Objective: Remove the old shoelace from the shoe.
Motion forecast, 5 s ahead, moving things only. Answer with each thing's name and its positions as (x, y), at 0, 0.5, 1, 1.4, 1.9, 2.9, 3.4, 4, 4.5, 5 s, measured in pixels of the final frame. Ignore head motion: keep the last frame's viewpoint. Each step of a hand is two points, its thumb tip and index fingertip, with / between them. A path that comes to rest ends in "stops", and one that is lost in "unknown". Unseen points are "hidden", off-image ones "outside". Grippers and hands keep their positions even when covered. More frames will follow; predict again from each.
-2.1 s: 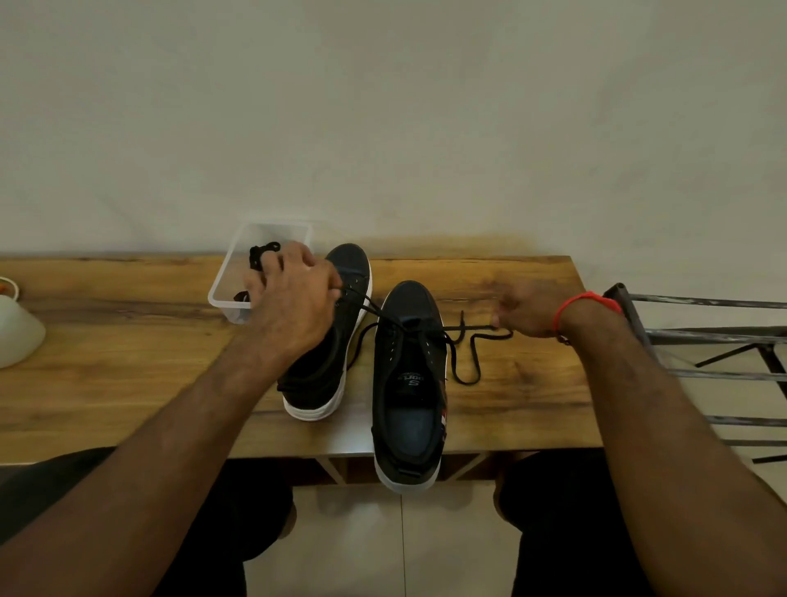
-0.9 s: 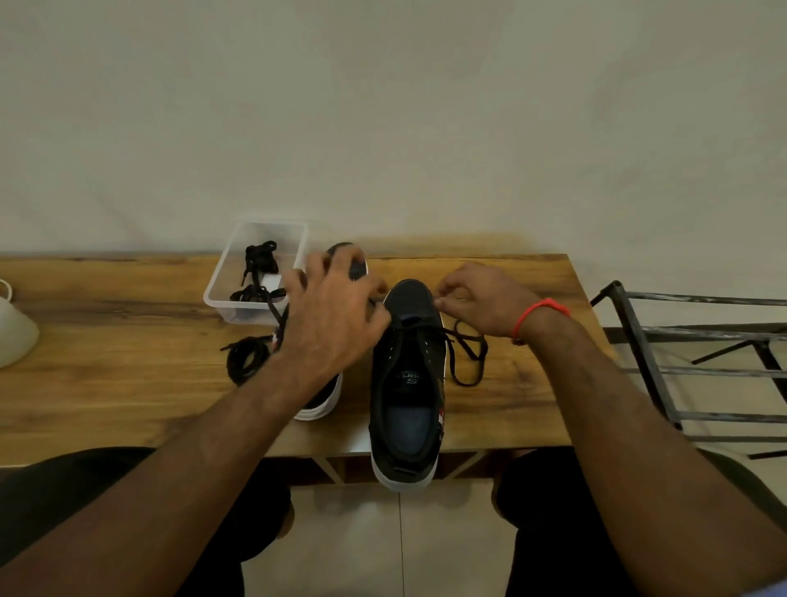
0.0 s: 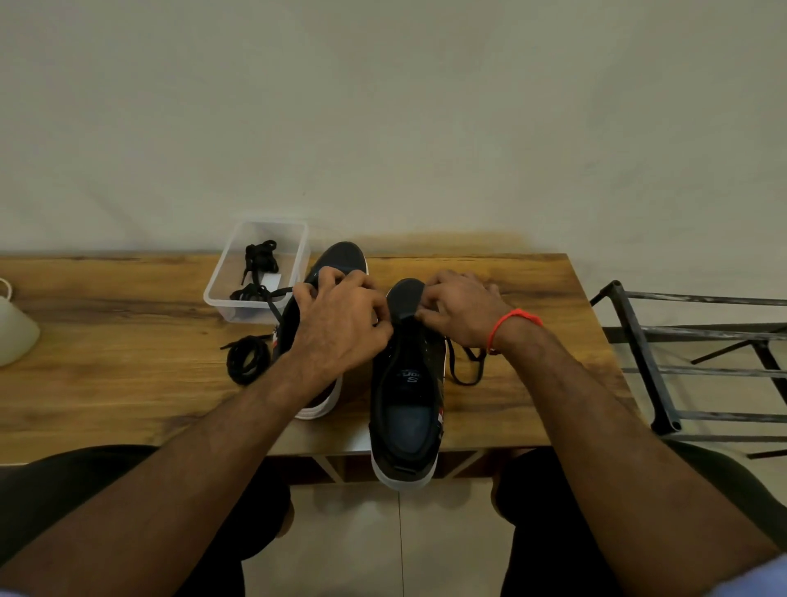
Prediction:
old black shoelace: (424, 332) (448, 344) (412, 326) (414, 331) (414, 331) (403, 321) (397, 308) (394, 316) (389, 322) (442, 307)
left hand: (392, 321)/(388, 318) (380, 296)/(368, 308) (344, 255)/(351, 274) (390, 296)/(371, 256) (379, 331)/(378, 290) (379, 329)/(378, 286) (383, 334)/(384, 299) (381, 338)/(373, 280) (382, 335)/(373, 273) (379, 347)/(366, 281)
right hand: (413, 312)/(423, 318) (476, 287)/(489, 297) (403, 334)/(428, 340) (422, 332)/(446, 340) (410, 333)/(431, 326) (410, 318)/(412, 310) (418, 305)/(410, 305) (402, 298)/(401, 307) (381, 329)/(384, 317) (457, 275)/(464, 274)

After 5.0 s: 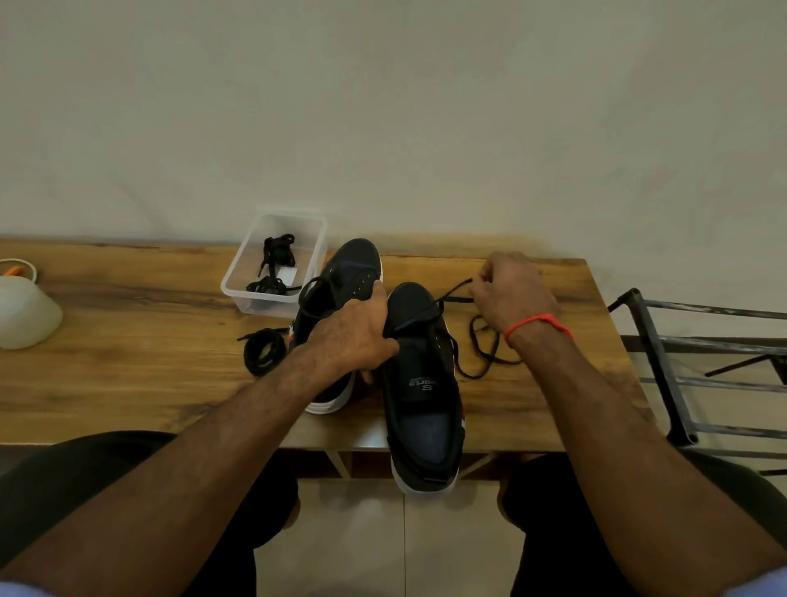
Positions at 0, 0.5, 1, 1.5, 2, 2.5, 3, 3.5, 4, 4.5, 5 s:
old black shoelace: (461, 308) (417, 316) (406, 326) (426, 277) (440, 291) (481, 322) (455, 343) (448, 327) (446, 307) (415, 311) (412, 320)
left hand: (393, 344)/(382, 279) (394, 343)/(382, 275) (394, 344)/(382, 274) (397, 343)/(382, 276) (399, 346)/(391, 284) (395, 349)/(391, 308) (395, 347)/(395, 321) (395, 348)/(393, 339) (428, 321)/(420, 298) (408, 281)/(412, 285) (369, 302)/(397, 279)
right hand: (474, 276)/(480, 275) (420, 302)/(428, 301) (396, 334)/(399, 318) (427, 302)/(427, 271) (452, 276)/(455, 278) (494, 246)/(500, 238) (424, 317)/(438, 321) (438, 279)/(439, 300) (449, 232)/(439, 244) (409, 329)/(420, 300) (422, 312)/(426, 318)

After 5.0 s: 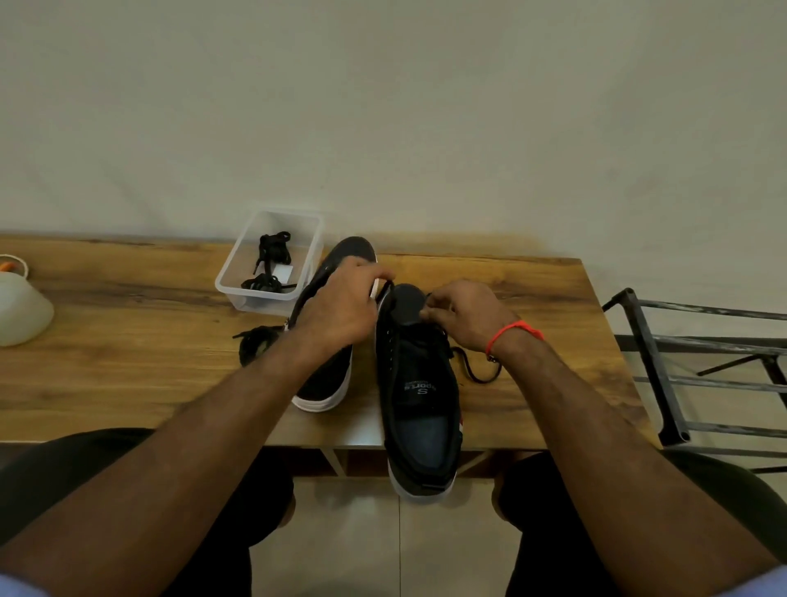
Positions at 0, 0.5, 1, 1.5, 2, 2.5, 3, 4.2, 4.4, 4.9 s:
old black shoelace: (412, 318) (445, 327) (389, 294) (420, 303) (433, 298) (467, 259) (436, 289) (388, 288) (379, 273) (393, 245)
left hand: (368, 300)/(396, 276) (429, 324)/(428, 318) (372, 262)/(367, 243) (399, 272)/(402, 271) (440, 337)/(434, 327) (392, 230)/(391, 240) (429, 259)/(429, 263) (366, 206)/(377, 177) (360, 233)/(358, 172) (390, 271)/(424, 217)
right hand: (421, 310)/(425, 317) (435, 317)/(457, 327) (435, 318)/(454, 323) (442, 318)/(457, 322) (447, 317)/(458, 325) (527, 200)/(510, 227) (425, 277)/(421, 290) (404, 324)/(401, 328) (410, 303)/(398, 309) (417, 296)/(420, 315)

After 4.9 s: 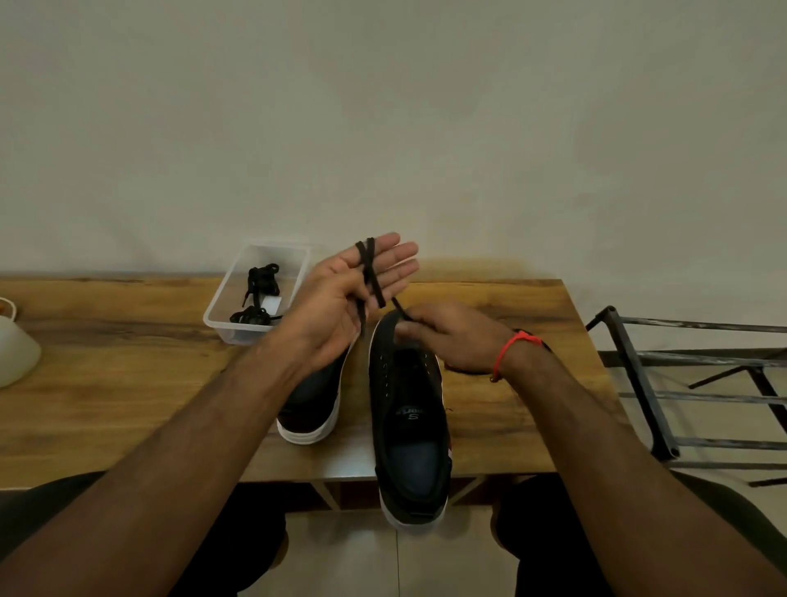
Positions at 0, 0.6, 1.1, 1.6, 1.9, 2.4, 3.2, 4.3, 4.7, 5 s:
old black shoelace: (374, 277) (387, 287) (406, 318) (386, 300) (400, 310) (412, 333) (412, 331) (386, 314) (377, 314) (382, 299)
left hand: (371, 302)/(402, 250) (375, 258)/(422, 261) (378, 252)/(436, 338) (367, 247)/(419, 289) (365, 248)/(435, 306) (391, 267)/(440, 348) (404, 273)/(445, 346) (401, 273)/(415, 321) (386, 262)/(380, 324) (373, 263)/(390, 287)
right hand: (398, 325)/(402, 344) (407, 316)/(403, 329) (425, 273)/(427, 280) (395, 316)/(395, 333) (426, 293)/(417, 300) (418, 291)/(424, 298) (418, 285)/(420, 294) (401, 292)/(401, 318) (395, 308)/(376, 304) (404, 287)/(386, 284)

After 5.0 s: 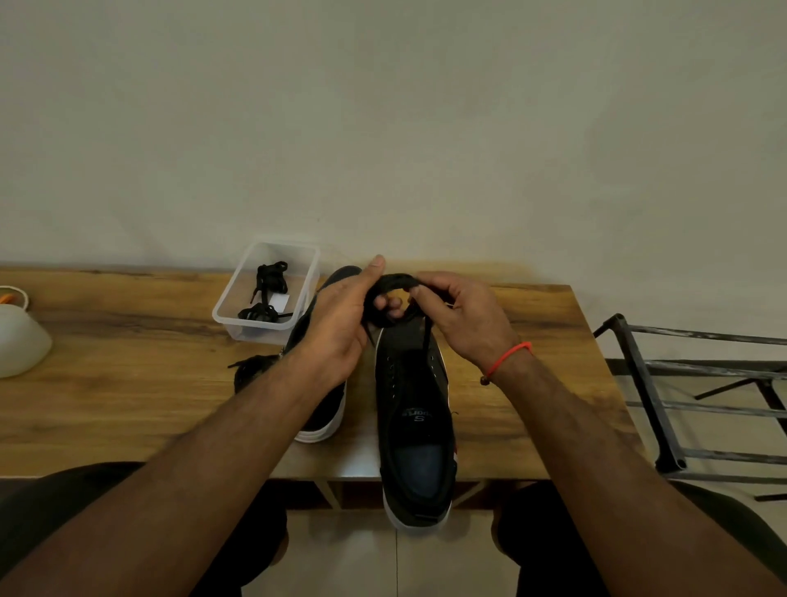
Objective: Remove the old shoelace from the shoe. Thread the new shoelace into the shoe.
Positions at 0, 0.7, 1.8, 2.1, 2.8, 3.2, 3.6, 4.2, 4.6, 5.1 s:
black sneaker with white sole: (416, 422) (416, 422) (405, 429) (410, 424) (462, 365) (452, 345) stops
black sneaker with white sole: (325, 356) (325, 356) (325, 356) (320, 355) (373, 358) (370, 361) (370, 358) (357, 377) stops
old black shoelace: (395, 299) (396, 299) (187, 386) (189, 367) stops
new black shoelace: (271, 278) (271, 278) (271, 278) (271, 278) (271, 278) (271, 278) (277, 269) (315, 276) (364, 294) (374, 284)
left hand: (385, 263)/(400, 287) (386, 297)/(394, 293) (205, 349)/(182, 365) (311, 347)/(296, 324) (359, 351)/(366, 320) (320, 292)/(320, 289) (278, 269)/(265, 270) (314, 266)/(308, 248) (364, 292)/(359, 280) (282, 248)/(305, 253)
right hand: (414, 288)/(397, 284) (414, 289)/(408, 281) (384, 330)/(367, 315) (422, 387)/(406, 323) (436, 296)/(428, 277) (385, 358)/(375, 314) (381, 360)/(370, 319) (371, 380)/(362, 342) (369, 302)/(358, 279) (415, 248)/(411, 258)

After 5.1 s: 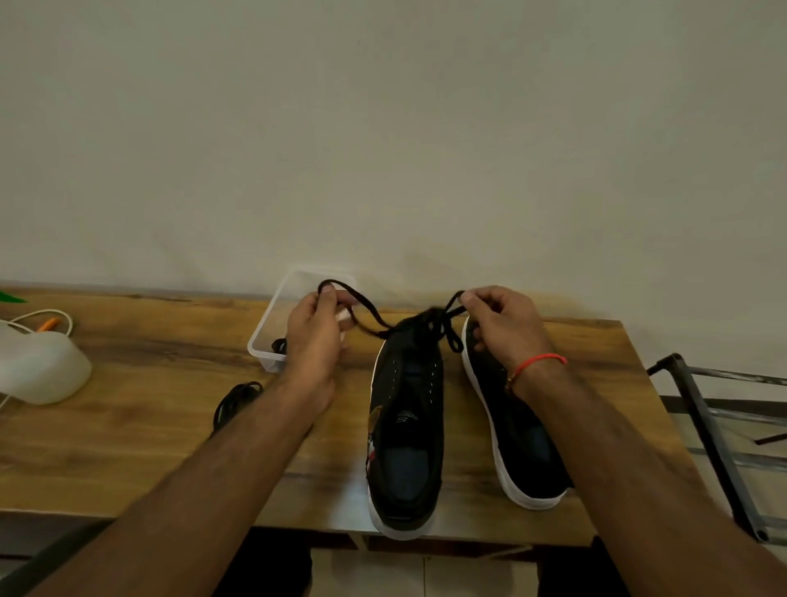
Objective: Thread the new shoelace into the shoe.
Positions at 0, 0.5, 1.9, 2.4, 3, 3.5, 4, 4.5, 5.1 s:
new black shoelace: (418, 322) (419, 330) (404, 363) (461, 311) (382, 319) (449, 306) (456, 308) (445, 312) (421, 331)
left hand: (327, 286)/(350, 291) (369, 280)/(383, 284) (398, 302)/(389, 293) (406, 313)/(388, 342) (373, 268)/(381, 275) (387, 301)/(382, 293) (365, 283)/(377, 284) (325, 295)/(334, 277) (342, 271)/(354, 268)
right hand: (464, 287)/(460, 298) (450, 306)/(460, 306) (408, 321)/(397, 347) (561, 246)/(546, 253) (443, 317)/(459, 272) (510, 254)/(499, 257) (551, 249)/(535, 284) (555, 246)/(538, 276) (526, 269)/(536, 232)

